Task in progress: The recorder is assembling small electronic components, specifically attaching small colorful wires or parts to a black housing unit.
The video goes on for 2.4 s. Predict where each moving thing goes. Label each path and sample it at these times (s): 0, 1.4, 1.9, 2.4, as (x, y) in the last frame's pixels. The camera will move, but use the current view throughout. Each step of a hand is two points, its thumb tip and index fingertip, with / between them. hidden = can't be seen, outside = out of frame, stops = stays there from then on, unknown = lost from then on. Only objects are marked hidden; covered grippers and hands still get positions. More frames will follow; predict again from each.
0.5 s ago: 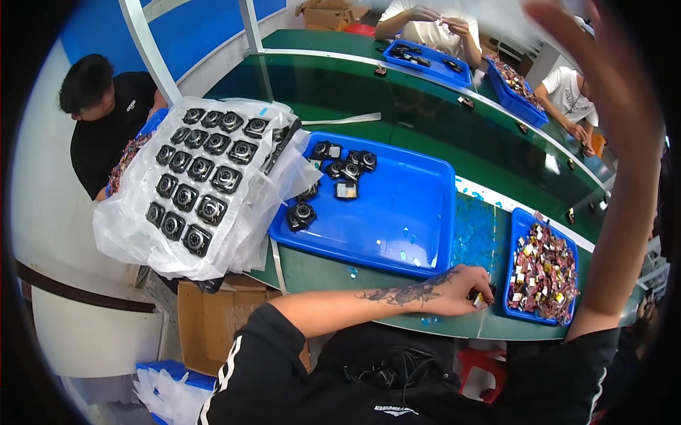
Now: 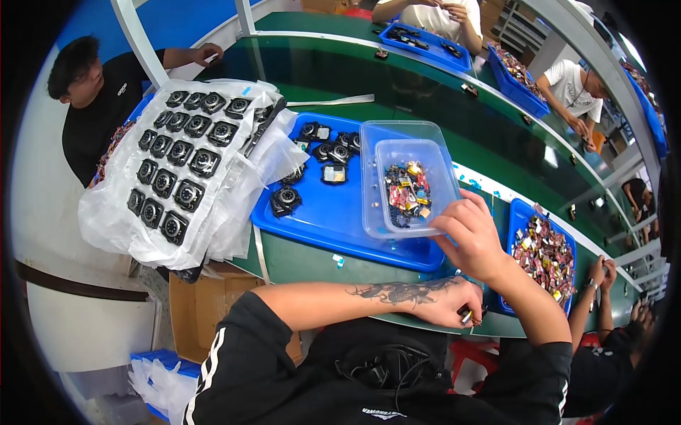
small black housing unit: (466, 313) (470, 326) stops
right hand: (437, 239)/(436, 224) (426, 208)/(419, 207) (432, 201)/(428, 200) (435, 208)/(429, 208)

